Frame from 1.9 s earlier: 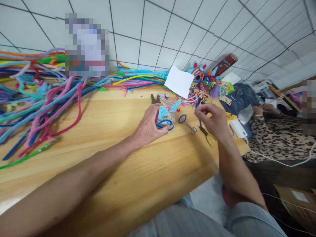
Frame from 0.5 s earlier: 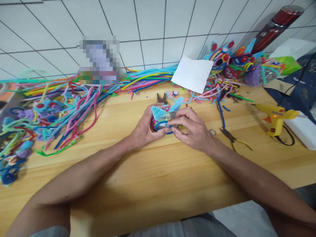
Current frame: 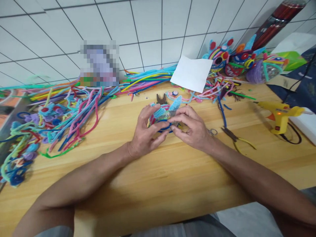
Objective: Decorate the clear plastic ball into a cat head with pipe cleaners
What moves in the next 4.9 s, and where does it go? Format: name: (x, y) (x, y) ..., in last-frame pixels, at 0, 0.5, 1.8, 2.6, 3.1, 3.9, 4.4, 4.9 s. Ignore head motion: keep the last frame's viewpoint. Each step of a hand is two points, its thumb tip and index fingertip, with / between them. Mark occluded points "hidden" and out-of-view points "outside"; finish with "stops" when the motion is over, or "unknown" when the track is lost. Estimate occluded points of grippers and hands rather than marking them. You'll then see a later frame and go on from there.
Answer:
right hand: (173, 125)/(167, 123) (175, 122)/(173, 118) (179, 126)/(177, 127) stops

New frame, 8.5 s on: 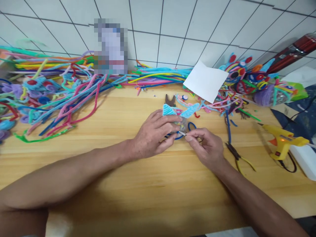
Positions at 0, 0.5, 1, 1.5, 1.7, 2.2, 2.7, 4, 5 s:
left hand: (174, 135)/(179, 133) (175, 135)/(179, 133) (175, 135)/(179, 132) (175, 135)/(179, 133) (175, 135)/(179, 133) (175, 136)/(180, 132) (175, 135)/(180, 133) (174, 135)/(178, 133) (173, 134)/(162, 101)
right hand: (186, 136)/(185, 137) (186, 136)/(185, 138) (186, 136)/(185, 138) (185, 136)/(185, 138) (186, 137)/(185, 138) (186, 137)/(185, 138) (186, 137)/(186, 138) (179, 131)/(185, 115) (177, 129)/(183, 116)

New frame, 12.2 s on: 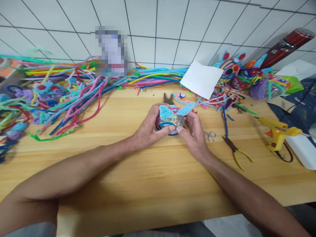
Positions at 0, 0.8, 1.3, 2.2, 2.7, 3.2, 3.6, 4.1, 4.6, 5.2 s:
left hand: (174, 129)/(171, 108) (173, 128)/(170, 107) (172, 127)/(170, 107) (178, 136)/(174, 106) (176, 130)/(170, 106) (168, 119)/(169, 107) (172, 123)/(164, 105) (175, 127)/(165, 105) (177, 136)/(167, 106) (173, 133)/(164, 104)

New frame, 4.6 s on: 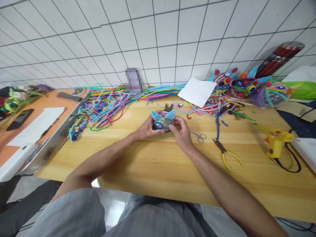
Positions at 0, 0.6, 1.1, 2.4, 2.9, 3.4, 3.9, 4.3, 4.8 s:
yellow hot glue gun: (276, 140) (276, 140) (276, 140) (276, 140) (276, 140) (255, 130) (230, 119) (195, 127) (196, 128)
right hand: (169, 124)/(171, 117) (167, 127)/(171, 117) (167, 126)/(172, 116) outside/(315, 231) outside unknown

